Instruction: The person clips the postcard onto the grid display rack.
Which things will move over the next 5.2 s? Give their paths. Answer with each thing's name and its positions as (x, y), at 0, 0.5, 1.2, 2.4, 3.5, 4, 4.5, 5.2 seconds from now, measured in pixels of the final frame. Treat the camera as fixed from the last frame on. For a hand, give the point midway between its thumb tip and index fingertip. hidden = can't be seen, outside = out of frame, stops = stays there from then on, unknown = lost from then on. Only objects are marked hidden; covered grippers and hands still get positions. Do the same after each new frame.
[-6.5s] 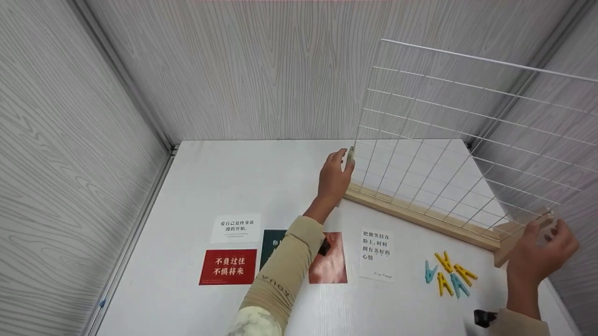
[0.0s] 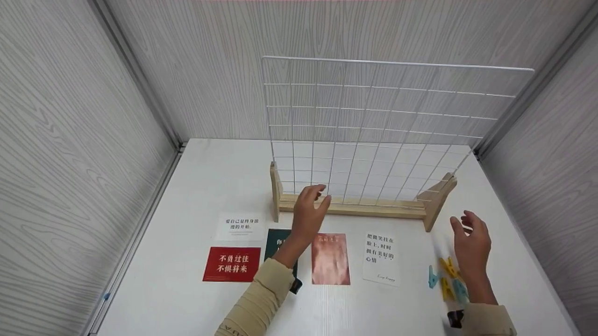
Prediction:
yellow clothespin: (449, 266) (449, 266) (449, 266) (449, 261) (448, 256) (450, 253) (447, 246) (440, 242)
left hand: (325, 187) (364, 213) (371, 221) (372, 230) (372, 233) (376, 231) (370, 219) (365, 216)
right hand: (455, 209) (458, 229) (446, 247) (440, 254) (439, 248) (440, 244) (440, 238) (431, 235)

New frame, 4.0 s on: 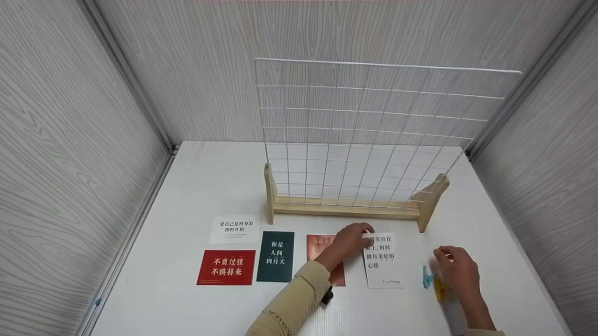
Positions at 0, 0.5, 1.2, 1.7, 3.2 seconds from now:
tall white postcard with black text: (382, 259) (377, 251) (373, 254) (358, 245) (318, 206)
yellow clothespin: (442, 252) (439, 245) (433, 242) (419, 233) (367, 192)
left hand: (370, 232) (364, 220) (359, 216) (342, 210) (302, 181)
right hand: (433, 244) (432, 238) (424, 235) (410, 226) (362, 186)

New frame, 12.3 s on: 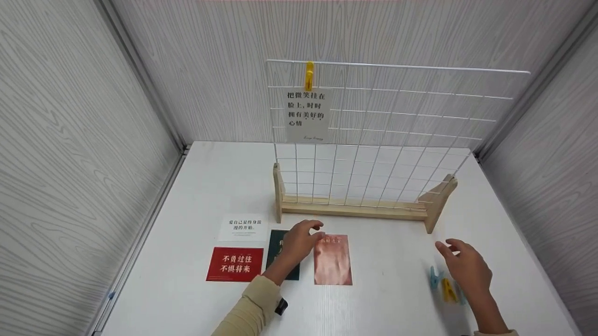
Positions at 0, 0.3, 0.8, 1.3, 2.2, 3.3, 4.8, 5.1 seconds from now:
glossy orange-red postcard: (333, 259) (333, 259) (333, 259) (332, 259) (336, 260) (343, 257) (364, 211) (370, 197)
light blue clothespin: (434, 278) (434, 278) (434, 278) (433, 280) hidden (423, 252) (408, 209) (409, 195)
left hand: (319, 224) (319, 226) (317, 229) (315, 232) (321, 227) (326, 225) (347, 181) (352, 167)
right hand: (437, 237) (434, 254) (432, 263) (430, 267) (432, 249) (416, 237) (401, 202) (402, 188)

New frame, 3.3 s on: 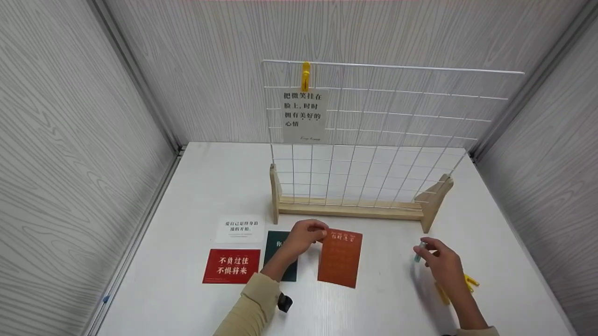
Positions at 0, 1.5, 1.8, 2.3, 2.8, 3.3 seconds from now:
glossy orange-red postcard: (340, 258) (361, 211) (367, 197) (372, 176) (377, 156) (379, 139)
light blue clothespin: (420, 252) (405, 208) (406, 195) (408, 169) (407, 152) (408, 128)
left hand: (323, 225) (344, 182) (348, 168) (353, 145) (356, 125) (358, 107)
right hand: (413, 237) (398, 202) (399, 188) (402, 163) (404, 143) (406, 115)

